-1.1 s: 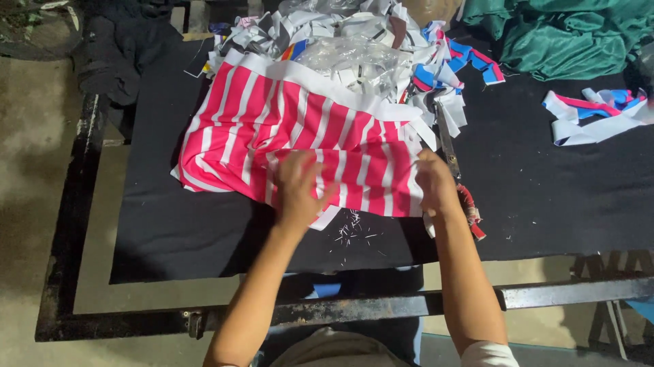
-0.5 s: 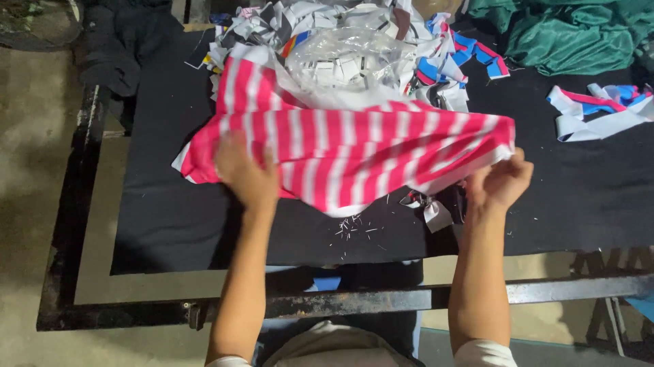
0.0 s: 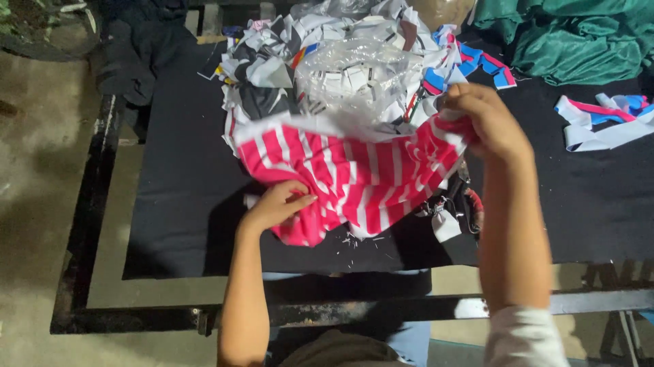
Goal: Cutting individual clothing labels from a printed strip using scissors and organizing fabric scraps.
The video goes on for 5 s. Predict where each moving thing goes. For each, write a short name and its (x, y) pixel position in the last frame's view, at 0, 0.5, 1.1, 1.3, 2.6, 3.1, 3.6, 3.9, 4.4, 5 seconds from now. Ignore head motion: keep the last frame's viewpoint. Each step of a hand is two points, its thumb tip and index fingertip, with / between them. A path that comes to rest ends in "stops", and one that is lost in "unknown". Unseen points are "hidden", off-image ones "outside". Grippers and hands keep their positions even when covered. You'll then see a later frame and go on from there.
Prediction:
pink and white striped fabric: (342, 178) (368, 95) (357, 158) (383, 160) (388, 201) (359, 120) (361, 127) (365, 130) (365, 127) (360, 132)
left hand: (316, 198)/(311, 191) (297, 169)/(277, 163) (342, 161)/(325, 155) (368, 174)/(347, 154) (253, 205)/(257, 202) (278, 133)/(233, 114) (283, 170)/(266, 153) (307, 169)/(283, 152) (299, 188)/(280, 175) (315, 190)/(269, 170)
right hand: (441, 102)/(445, 106) outside (421, 130)/(406, 85) (365, 198)/(341, 144) (562, 110)/(547, 103) (415, 127)/(431, 93) (464, 134)/(466, 136) (496, 136)/(509, 140) (431, 173)/(451, 168) (466, 229)/(484, 223)

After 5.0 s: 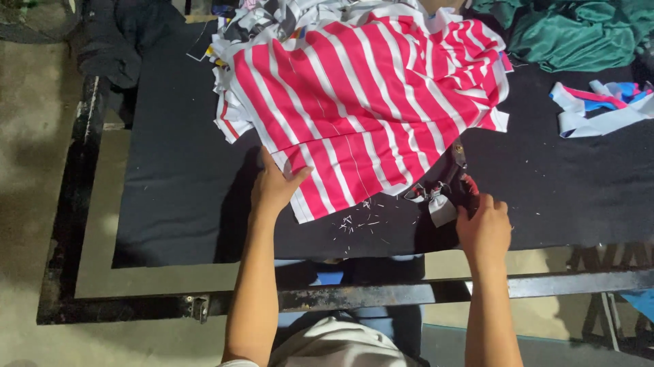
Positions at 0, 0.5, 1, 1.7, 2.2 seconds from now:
pink and white striped fabric: (358, 110) (364, 114) (379, 102) (380, 112) (398, 72)
left hand: (312, 170)/(264, 150) (299, 159)/(259, 146) (289, 112)/(253, 97) (235, 73)/(236, 75) outside
right hand: (461, 210)/(479, 204) (491, 111)/(503, 118) (538, 141)/(550, 145) (449, 51)/(450, 56) (561, 19)/(556, 19)

